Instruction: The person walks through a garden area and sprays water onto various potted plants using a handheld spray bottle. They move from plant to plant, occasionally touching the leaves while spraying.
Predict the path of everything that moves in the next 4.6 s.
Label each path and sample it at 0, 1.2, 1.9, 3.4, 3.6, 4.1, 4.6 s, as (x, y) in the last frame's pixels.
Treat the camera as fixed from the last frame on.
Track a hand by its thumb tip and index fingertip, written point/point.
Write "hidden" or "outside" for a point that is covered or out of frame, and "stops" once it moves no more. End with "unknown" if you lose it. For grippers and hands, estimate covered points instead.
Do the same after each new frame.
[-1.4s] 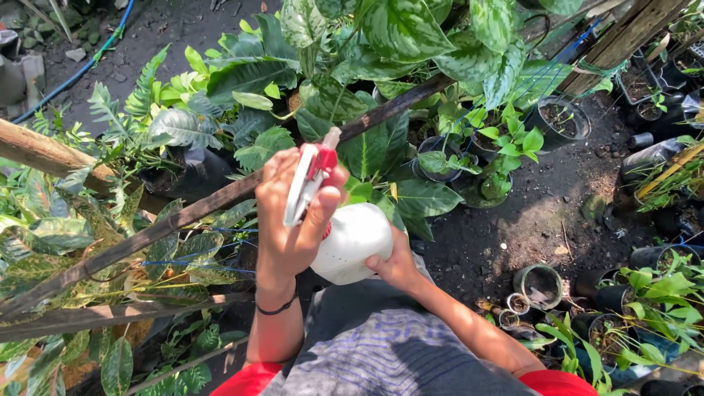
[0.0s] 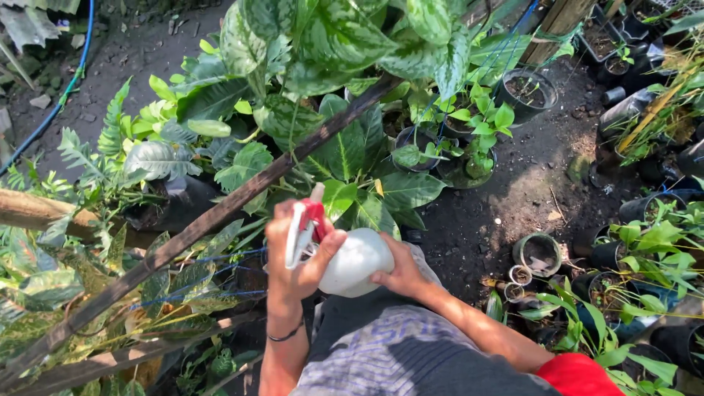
white spray bottle with red trigger: (344, 253) (410, 217) (429, 204) (537, 196) (556, 191) (628, 136) (649, 140)
left hand: (346, 236)/(331, 226) (397, 178)/(404, 155) (434, 179)/(420, 166) (611, 158)/(572, 90) (622, 156)/(585, 76) (536, 252)/(556, 163) (551, 231)/(564, 159)
right hand: (370, 279)/(369, 241) (430, 243)/(428, 217) (447, 229)/(444, 203) (546, 221)/(524, 195) (563, 222)/(503, 198) (583, 194)/(561, 169) outside

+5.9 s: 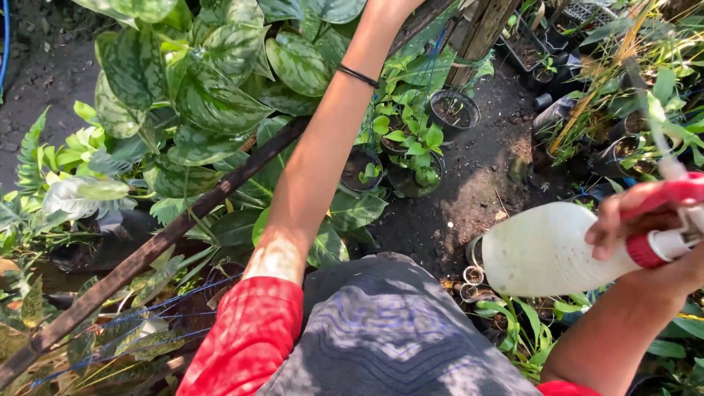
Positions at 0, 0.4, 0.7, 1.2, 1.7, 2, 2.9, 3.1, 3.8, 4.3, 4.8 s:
white spray bottle with red trigger: (577, 249) (564, 251) (563, 248) (557, 261) (557, 253) (553, 250) (543, 257) (535, 260) (546, 236) (538, 235) (538, 241)
right hand: outside/(626, 212) (695, 227)/(603, 203) (684, 221)/(609, 212) (682, 228)/(593, 225) (669, 228)/(599, 227) (671, 238)/(602, 227) (670, 240)/(587, 213) (659, 236)/(576, 226) (666, 229)/(596, 183) (629, 217)/(587, 163) (626, 220)/(601, 159)

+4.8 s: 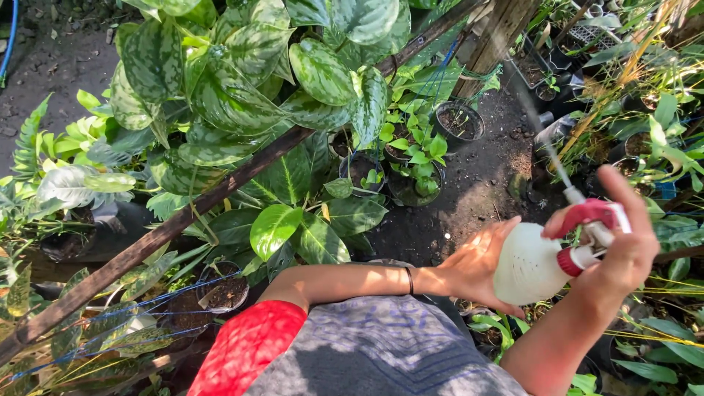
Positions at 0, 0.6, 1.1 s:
right hand: (644, 246)/(616, 181) (661, 260)/(632, 189) (678, 268)/(633, 202)

